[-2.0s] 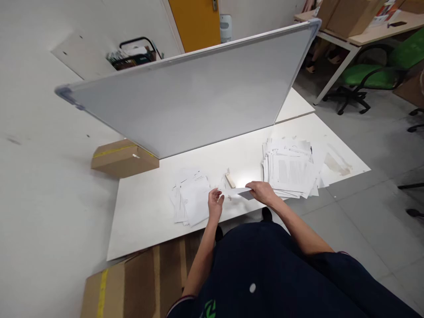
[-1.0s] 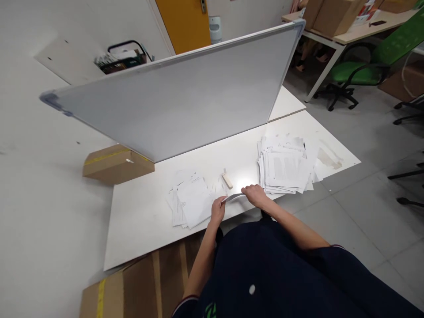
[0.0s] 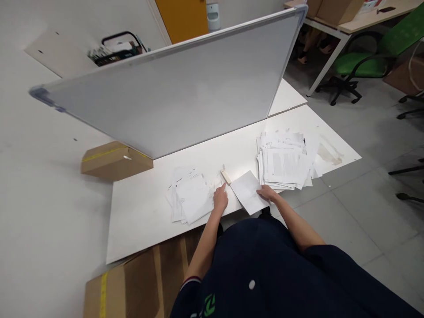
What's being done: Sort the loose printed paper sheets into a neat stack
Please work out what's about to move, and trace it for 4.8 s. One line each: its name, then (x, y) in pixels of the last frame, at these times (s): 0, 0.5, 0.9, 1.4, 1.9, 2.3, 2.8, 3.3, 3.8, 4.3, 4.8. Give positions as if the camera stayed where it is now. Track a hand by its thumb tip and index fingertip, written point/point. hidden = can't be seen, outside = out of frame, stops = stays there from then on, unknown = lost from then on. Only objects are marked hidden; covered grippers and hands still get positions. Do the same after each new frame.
white paper sheets: (249, 193) (246, 192) (251, 182) (204, 193) (194, 196) stops
faintly printed paper sheet: (284, 164) (284, 164) (284, 164) (284, 164) (284, 164) (282, 161) (236, 194) (228, 188) (227, 190) (216, 181) (211, 181)
white paper sheet with printed side: hidden hidden hidden hidden hidden hidden (284, 165) (284, 165) (268, 157) (237, 183) (231, 184)
left hand: (224, 192)/(225, 183) (224, 193)/(228, 182) (229, 191)/(222, 183) (198, 199)/(198, 200) (185, 204)/(172, 204) (191, 203)/(181, 198) (223, 187)/(229, 187) (222, 188)/(220, 184) (219, 188)/(218, 185) (217, 183)/(222, 181) (217, 183)/(220, 180)
right hand: (258, 191)/(257, 193) (255, 190)/(255, 191) (261, 182)/(260, 183) (246, 185)/(245, 185) (268, 175)/(276, 171) (276, 175)/(275, 176) (248, 189)/(247, 192) (268, 174)/(272, 171) (271, 170)/(268, 171) (253, 180)/(253, 183) (251, 183)/(250, 186)

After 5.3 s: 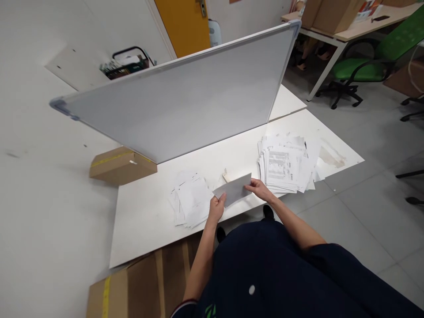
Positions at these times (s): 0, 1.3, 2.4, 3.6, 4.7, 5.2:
white paper sheet with printed side: (233, 190) (233, 191) (240, 193) (251, 193) (194, 202) (196, 200)
left hand: (226, 194)/(226, 194) (227, 195)/(228, 194) (224, 196)/(226, 194) (229, 196)/(231, 186) (187, 208)/(186, 209) (195, 206)/(185, 202)
right hand: (245, 186)/(242, 184) (242, 189)/(239, 188) (250, 187)/(247, 187) (256, 189)/(255, 190) (266, 177)/(269, 174) (268, 177)/(274, 173)

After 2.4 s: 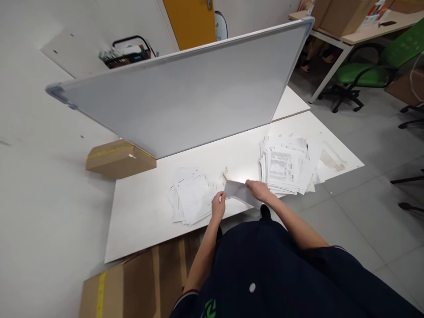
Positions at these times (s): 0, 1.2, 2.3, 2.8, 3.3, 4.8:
white paper sheet with printed side: (241, 193) (251, 193) (194, 200) stops
paper sheet with printed table: (280, 167) (280, 167) (280, 167) (276, 165) (258, 172) (234, 192)
paper sheet with black stripe: hidden hidden hidden hidden (286, 168) (278, 164)
left hand: (224, 194)/(226, 193) (229, 195)/(231, 186) (186, 206)/(184, 207) (194, 204)/(184, 200) (225, 194)/(222, 190) (225, 190)/(223, 186)
right hand: (250, 187)/(248, 186) (256, 189)/(255, 190) (267, 178)/(269, 175) (269, 178)/(275, 174) (267, 174)/(265, 176) (275, 176)/(272, 176)

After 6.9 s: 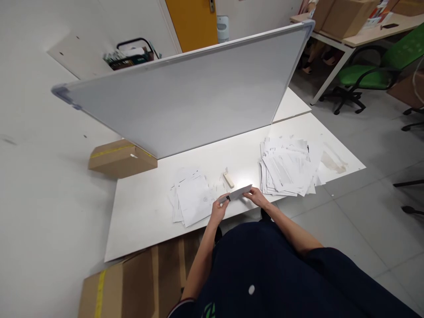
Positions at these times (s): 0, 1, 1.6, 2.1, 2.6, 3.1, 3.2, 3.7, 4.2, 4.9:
paper sheet with black stripe: (236, 193) (233, 198) (252, 198) (251, 197) (251, 195) (250, 184) (241, 188) (195, 200) stops
paper sheet with few text lines: (285, 168) (285, 168) (285, 168) (285, 168) (285, 168) (285, 168) (285, 168) (285, 168) (285, 168) (276, 166)
left hand: (229, 200)/(230, 195) (226, 204)/(226, 193) (226, 196)/(226, 192) (228, 196)/(228, 187) (228, 198)/(231, 186) (232, 194)/(228, 191) (230, 195)/(231, 193) (188, 203)/(187, 202) (192, 206)/(180, 204) (216, 197)/(208, 189)
right hand: (244, 193)/(242, 192) (247, 195)/(244, 195) (258, 189)/(256, 189) (258, 193)/(256, 193) (257, 192)/(255, 192) (259, 185)/(257, 184) (251, 187)/(249, 186) (266, 180)/(265, 177) (272, 175)/(277, 175) (275, 175)/(273, 177)

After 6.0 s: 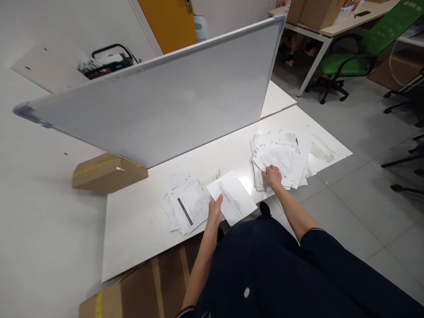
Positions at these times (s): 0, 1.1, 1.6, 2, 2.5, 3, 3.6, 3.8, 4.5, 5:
paper sheet with few text lines: (232, 197) (217, 194) hidden hidden hidden hidden hidden hidden hidden hidden
text sheet with gray header: (275, 160) (239, 185) (226, 193) (225, 189) (231, 202) (230, 192) (228, 193) (229, 193) (229, 194) (249, 196)
left hand: (223, 194)/(220, 190) (215, 191)/(214, 189) (215, 190)/(219, 186) (217, 193)/(219, 195) (224, 205)/(227, 199) (219, 198)/(222, 197) (219, 197)/(220, 198) (220, 201)/(211, 192) (222, 200)/(223, 197) (221, 198)/(220, 191)
right hand: (264, 171)/(266, 170) (253, 166)/(253, 170) (238, 177)/(240, 182) (238, 185)/(236, 184) (241, 194)/(239, 193) (239, 189)/(237, 185) (240, 188)/(238, 188) (245, 186)/(242, 186) (243, 190)/(239, 190) (256, 191)/(256, 192)

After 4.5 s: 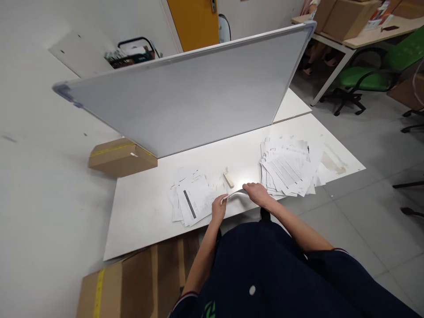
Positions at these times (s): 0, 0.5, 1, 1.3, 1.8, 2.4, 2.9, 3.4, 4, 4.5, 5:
text sheet with gray header: (235, 193) (254, 198) (250, 196) (251, 196) (237, 191) (195, 199) stops
paper sheet with text paragraphs: (285, 170) (285, 170) (285, 170) (285, 170) (285, 170) (285, 170) (277, 166) (244, 189) (232, 187) (224, 188) hidden
printed form sheet with dark marks: hidden hidden hidden hidden hidden hidden hidden (285, 169) (280, 164) (244, 180) (232, 189)
left hand: (226, 197)/(228, 195) (226, 196)/(225, 189) (227, 194)/(230, 185) (228, 196)/(230, 185) (230, 193)/(230, 191) (188, 201)/(178, 200) (205, 199)/(197, 192) (227, 192)/(229, 190) (221, 192)/(223, 191) (219, 188)/(220, 187) (219, 188)/(223, 187)
right hand: (249, 190)/(245, 190) (261, 193)/(261, 195) (256, 193)/(255, 194) (256, 192)/(256, 193) (248, 187)/(246, 188) (273, 177)/(278, 170) (274, 174)/(273, 176) (261, 176)/(257, 182) (274, 175)/(273, 176) (265, 172)/(263, 176) (248, 183)/(247, 186)

